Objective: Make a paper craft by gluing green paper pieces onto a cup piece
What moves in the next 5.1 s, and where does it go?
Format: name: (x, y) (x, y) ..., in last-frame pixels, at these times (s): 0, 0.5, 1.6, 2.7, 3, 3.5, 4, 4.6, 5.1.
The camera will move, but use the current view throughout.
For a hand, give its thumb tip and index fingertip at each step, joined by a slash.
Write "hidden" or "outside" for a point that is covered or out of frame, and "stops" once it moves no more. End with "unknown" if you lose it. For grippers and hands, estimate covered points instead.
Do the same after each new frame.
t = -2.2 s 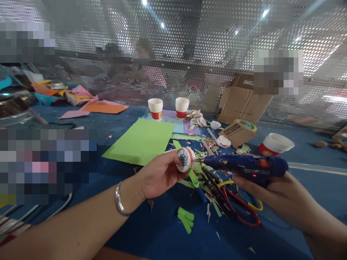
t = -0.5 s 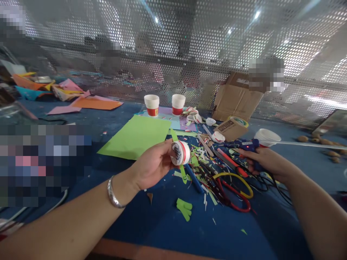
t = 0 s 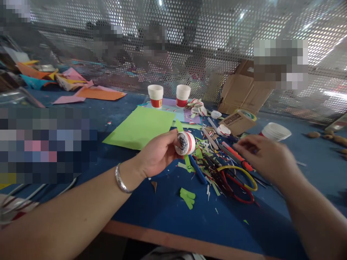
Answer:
round paper cup piece with drawn shell pattern and green body: (185, 144) (185, 142) (190, 159) (192, 167) (194, 164) (195, 166) (196, 163) (197, 162) (184, 140)
small green paper strip: (188, 194) (187, 194) (207, 165) (206, 165) (208, 161) (208, 161) (209, 153) (209, 153) (201, 142)
left hand: (183, 138)/(178, 143) (182, 139)/(179, 142) (189, 157)/(188, 154) (193, 163)/(195, 163) (195, 162)/(196, 158) (202, 163)/(195, 160) (204, 162)/(199, 158) (204, 162)/(196, 154) (186, 135)/(184, 134)
right hand: (233, 149)/(237, 153) (186, 203)/(184, 200) (207, 165)/(209, 167) (204, 171)/(207, 169) (208, 159)/(207, 160) (206, 163)/(206, 158) (211, 154)/(211, 149) (208, 158)/(205, 154) (192, 193)/(191, 193)

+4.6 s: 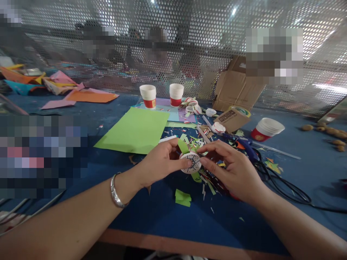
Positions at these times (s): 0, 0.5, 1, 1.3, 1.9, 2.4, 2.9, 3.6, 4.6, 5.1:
round paper cup piece with drawn shell pattern and green body: (190, 162) (177, 140) (179, 145) (178, 145) (178, 146) (178, 147) (179, 148) (179, 152) (187, 167) (184, 162)
small green paper strip: (201, 152) (193, 142) (186, 132) (187, 134) (189, 136) (190, 138) (191, 139) (192, 144) hidden hidden
small green paper strip: hidden (182, 196) (182, 196) (184, 196) (185, 196) (185, 197) (186, 196) (187, 169) (196, 158) (196, 156)
left hand: (197, 162)/(189, 154) (178, 135)/(177, 135) (180, 140)/(178, 139) (175, 141)/(169, 142) unknown
right hand: (201, 158)/(199, 153) (186, 194)/(185, 194) (186, 197)/(186, 202) (191, 194)/(189, 199) (190, 195)/(187, 198) (189, 197)/(186, 201) (189, 196)/(186, 200) (196, 171)/(191, 172) (205, 167)/(194, 160) (207, 165)/(197, 161)

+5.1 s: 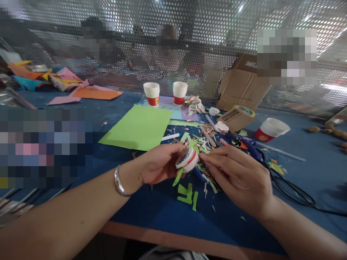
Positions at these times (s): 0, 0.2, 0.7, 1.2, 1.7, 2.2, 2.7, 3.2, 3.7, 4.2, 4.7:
round paper cup piece with drawn shell pattern and green body: (187, 160) (185, 153) (191, 158) (192, 161) (194, 164) (192, 162) (186, 152) (182, 145) (184, 146) (182, 144) (189, 152)
small green paper strip: (199, 154) (199, 153) (204, 157) (206, 161) (209, 161) (207, 158) (203, 152) (205, 154) (205, 156) (204, 156) (206, 147)
left hand: (189, 150)/(189, 159) (187, 141)/(187, 150) (190, 153)/(195, 153) (193, 158)/(195, 156) (198, 161)/(195, 157) (196, 158)/(194, 155) (190, 149)/(185, 146) (187, 142)/(181, 139) (189, 145)/(183, 137) (186, 143)/(183, 136) (193, 151)/(189, 140)
right hand: (210, 164)/(200, 159) (209, 158)/(201, 156) (202, 159)/(198, 158) (204, 164)/(198, 162) (204, 171)/(199, 164) (204, 169)/(200, 161) (206, 158)/(201, 153) (206, 157)/(203, 155) (208, 159)/(204, 157) (208, 159)/(204, 159) (210, 152)/(208, 145)

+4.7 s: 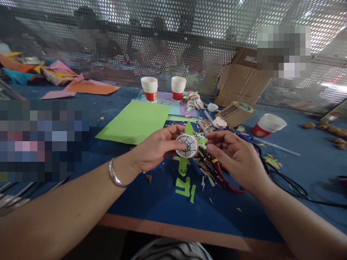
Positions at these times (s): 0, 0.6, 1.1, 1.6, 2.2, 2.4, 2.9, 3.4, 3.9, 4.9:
round paper cup piece with drawn shell pattern and green body: (187, 146) (191, 155) (188, 151) (192, 151) (190, 149) (188, 146) (182, 145) (181, 145) (183, 149) (188, 151)
small green paper strip: (203, 142) (202, 148) (203, 146) (204, 146) (204, 140) (205, 141) (203, 147) (203, 146) (197, 152) (201, 150)
left hand: (190, 145)/(187, 134) (198, 153)/(191, 145) (195, 149)/(190, 140) (194, 150)/(189, 138) (191, 150)/(190, 139) (190, 147)/(188, 135) (185, 141)/(185, 131) (180, 138)/(184, 133) (184, 142)/(190, 139) (191, 145)/(194, 145)
right hand: (208, 146)/(205, 139) (203, 150)/(201, 152) (202, 151)/(200, 149) (204, 149)/(201, 147) (206, 147)/(203, 142) (208, 145)/(205, 141) (205, 149)/(204, 149) (207, 149)/(205, 148) (202, 158)/(201, 150) (204, 156)/(202, 155)

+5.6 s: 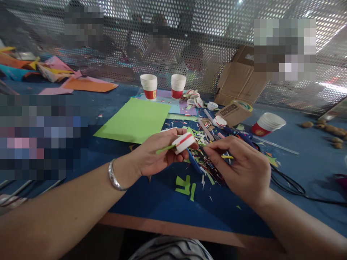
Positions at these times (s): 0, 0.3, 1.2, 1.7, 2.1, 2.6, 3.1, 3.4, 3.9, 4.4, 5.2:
round paper cup piece with drawn shell pattern and green body: (184, 142) (185, 146) (188, 147) (190, 149) (192, 150) (190, 155) (189, 155) (188, 157) (182, 146) (177, 148) (182, 136)
small green paper strip: (201, 147) (203, 148) (203, 150) (203, 150) (205, 149) (208, 148) (204, 145) (205, 144) (197, 150) hidden hidden
left hand: (185, 135)/(189, 136) (188, 134)/(191, 129) (191, 134)/(192, 128) (193, 136)/(195, 130) (192, 139)/(194, 129) (199, 154)/(195, 126) (198, 156)/(196, 134) (199, 157)/(197, 149) (194, 143)/(192, 137) (181, 146)/(186, 131) (187, 137)/(181, 131)
right hand: (208, 150)/(207, 153) (206, 148)/(208, 152) (204, 152)/(207, 156) (202, 155)/(206, 159) (202, 153)/(205, 158) (202, 152)/(201, 156) (200, 150)/(201, 157) (202, 148)/(203, 154) (202, 153)/(200, 156) (195, 174)/(191, 177) (246, 133)/(245, 136)

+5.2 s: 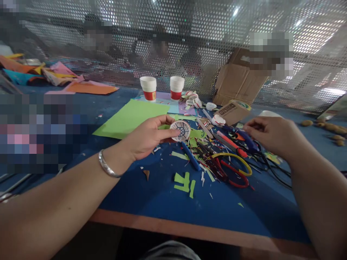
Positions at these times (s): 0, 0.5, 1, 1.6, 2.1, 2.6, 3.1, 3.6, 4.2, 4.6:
round paper cup piece with drawn shell pattern and green body: (180, 131) (180, 129) (179, 126) (181, 127) (180, 125) (178, 119) (181, 122) (186, 134) (192, 147) (192, 150)
blue hot glue gun: (246, 138) (248, 138) (257, 119) (257, 116) (232, 131) (228, 136) stops
small green paper strip: hidden hidden (173, 115) (176, 114) (176, 107) (171, 102) (175, 105) (186, 116) hidden hidden
small green paper strip: (192, 189) (192, 189) (192, 189) (192, 189) (192, 189) (192, 189) (193, 193) (199, 178) (205, 151) (205, 150)
left hand: (185, 131)/(179, 127) (184, 133)/(179, 126) (183, 133)/(178, 127) (182, 133)/(173, 117) (181, 123)/(178, 118) (182, 120)/(174, 111) (184, 122)/(176, 114) (187, 135)/(186, 125) (190, 147)/(190, 139) (189, 150)/(191, 141)
right hand: (245, 130)/(245, 133) (243, 138)/(249, 137) (260, 125)/(258, 122) (258, 120)/(256, 120) (233, 136)/(233, 133) (201, 170)/(201, 168) (198, 185)/(196, 188) (206, 174)/(207, 176) (207, 149)/(212, 146) (208, 148)/(211, 147)

